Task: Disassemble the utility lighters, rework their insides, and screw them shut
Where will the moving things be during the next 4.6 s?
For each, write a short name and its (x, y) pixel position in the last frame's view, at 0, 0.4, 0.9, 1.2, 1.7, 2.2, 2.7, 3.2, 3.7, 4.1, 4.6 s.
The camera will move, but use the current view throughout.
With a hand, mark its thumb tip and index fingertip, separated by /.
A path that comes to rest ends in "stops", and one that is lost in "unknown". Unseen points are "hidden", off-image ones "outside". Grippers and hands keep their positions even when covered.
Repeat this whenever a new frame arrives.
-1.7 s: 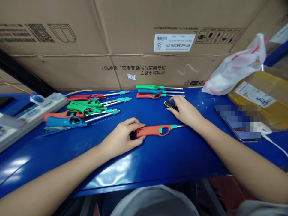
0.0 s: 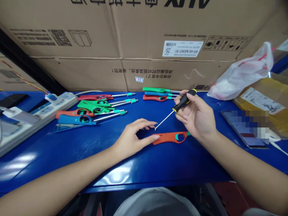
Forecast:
black and yellow screwdriver: (182, 103) (176, 107) (175, 108) (176, 108) (176, 108) (174, 110) (168, 116) (168, 118) (167, 114) (163, 116) (160, 118)
small screw: (155, 128) (152, 129) (153, 130) (154, 132) (154, 132) (151, 135) (152, 139) stops
left hand: (158, 137)/(158, 125) (155, 132)/(155, 130) (154, 134)/(155, 133) (156, 135)/(158, 136) (155, 135)/(157, 136) (159, 144)/(158, 130) (156, 146)/(160, 135) stops
right hand: (185, 94)/(183, 93) (180, 100)/(179, 101) (179, 100)/(179, 100) (181, 101)/(181, 101) (179, 100)/(180, 101) (176, 103)/(173, 100) (167, 118)/(165, 112) (167, 121)/(164, 115) (160, 117)/(165, 106) (167, 120)/(158, 100) (164, 121)/(150, 104)

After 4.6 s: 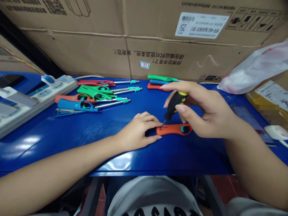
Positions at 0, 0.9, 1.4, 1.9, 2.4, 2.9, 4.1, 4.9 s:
orange utility lighter: (175, 129) (175, 129) (175, 130) (175, 129) (174, 129) (172, 132) (163, 132) (172, 129)
black and yellow screwdriver: (174, 106) (178, 108) (178, 109) (180, 110) (179, 111) (176, 114) (175, 116) (172, 112)
right hand: (174, 110)/(160, 90) (178, 109)/(159, 94) (167, 117)/(162, 102) (168, 114)/(169, 107) (166, 115)/(165, 106) (166, 126)/(160, 105) (163, 125)/(161, 113) (170, 118)/(162, 104)

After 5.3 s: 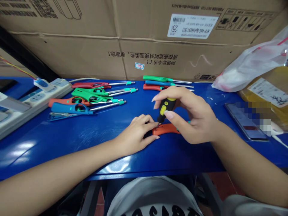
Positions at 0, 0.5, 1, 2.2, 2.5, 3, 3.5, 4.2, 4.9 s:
orange utility lighter: (169, 129) (169, 129) (165, 130) (168, 128) (172, 124) (172, 124) (164, 130) (173, 125) (174, 123)
black and yellow screwdriver: (165, 109) (164, 108) (163, 115) (163, 110) (163, 117) (164, 118) (164, 117) (164, 119) (169, 115)
right hand: (165, 115)/(154, 103) (164, 116)/(151, 101) (161, 121)/(151, 110) (167, 111)/(149, 109) (156, 126)/(151, 111) (158, 127)/(154, 114) (160, 124)/(152, 114) (159, 130)/(152, 115) (158, 126)/(156, 110)

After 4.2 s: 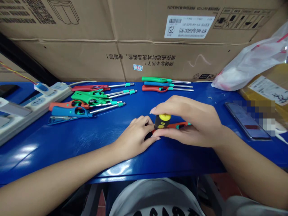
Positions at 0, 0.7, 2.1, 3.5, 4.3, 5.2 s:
orange utility lighter: (172, 126) (173, 124) (159, 102) (160, 94) stops
black and yellow screwdriver: (162, 121) (167, 117) (171, 103) (177, 105) hidden (183, 106)
blue lighter cover half: (71, 112) (71, 112) (71, 112) (145, 125) (154, 117) (154, 111)
blue lighter base half: (62, 119) (62, 119) (62, 119) (141, 128) (154, 129) (153, 128)
metal lighter nozzle with wired igniter: (108, 108) (108, 108) hidden (179, 133) (177, 127) (169, 119)
teal lighter trigger: hidden hidden hidden hidden (160, 127) (160, 120)
lighter fuel tank: hidden hidden hidden hidden (144, 129) (148, 121)
left hand: (160, 137)/(158, 132) (159, 137)/(159, 130) (122, 110)/(122, 104) (139, 129)/(141, 121) (145, 113)/(147, 116) (148, 124)/(145, 123)
right hand: (157, 132)/(150, 118) (156, 129)/(154, 112) (165, 106)/(162, 100) (177, 109)/(174, 107) (167, 112)/(163, 111) (164, 120)/(167, 123)

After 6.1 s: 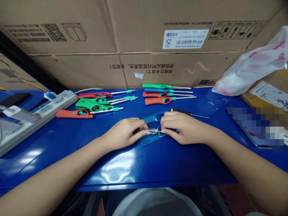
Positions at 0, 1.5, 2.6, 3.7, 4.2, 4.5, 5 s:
blue lighter base half: (152, 139) (152, 139) (161, 137) (153, 141) stops
metal lighter nozzle with wired igniter: (175, 130) (185, 115) hidden (197, 123) stops
teal lighter trigger: hidden (165, 122) (168, 117) (156, 131) (155, 133) (158, 129) (160, 134)
lighter fuel tank: (148, 131) (145, 138) (151, 127) stops
left hand: (149, 132)/(147, 133) (149, 144)/(152, 136) (152, 144)/(153, 135) (154, 138)/(155, 140) (158, 142)/(154, 133) (156, 134)/(154, 127) (157, 138)/(156, 129)
right hand: (162, 131)/(166, 135) (181, 121)/(179, 125) (168, 122)/(165, 119) (156, 134)/(155, 132) (154, 138)/(153, 130) (156, 136)/(158, 125) (163, 138)/(160, 134)

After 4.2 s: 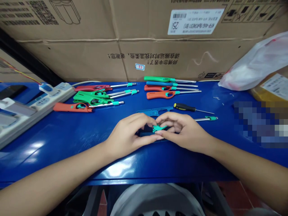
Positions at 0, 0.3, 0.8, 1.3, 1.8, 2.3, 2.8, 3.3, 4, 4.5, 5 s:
blue lighter base half: (155, 136) (155, 136) (155, 136) (158, 136) (158, 136) (160, 134) (159, 133) (159, 133) (162, 135) stops
metal lighter nozzle with wired igniter: (205, 119) (205, 119) (205, 119) (205, 119) (205, 119) (192, 121) (189, 129) (188, 129) (188, 128) (183, 132) (177, 132)
teal lighter trigger: (158, 128) (161, 124) (162, 129) (166, 134) (164, 132) stops
left hand: (160, 138)/(156, 128) (158, 129)/(156, 122) (159, 134)/(158, 124) (158, 142)/(162, 132) (158, 142)/(161, 131) (154, 139)/(159, 129) (154, 140)/(157, 130) (153, 139)/(156, 131) (157, 135)/(165, 127) (157, 132)/(161, 129) (158, 130)/(159, 129)
right hand: (156, 134)/(155, 126) (159, 132)/(160, 120) (166, 134)/(162, 129) (171, 136)/(167, 134) (171, 137)/(172, 133) (189, 122)/(188, 123) (188, 130)/(188, 133) (188, 130)/(187, 134) (181, 132)/(179, 131) (175, 134)/(174, 139) (173, 133)/(173, 137)

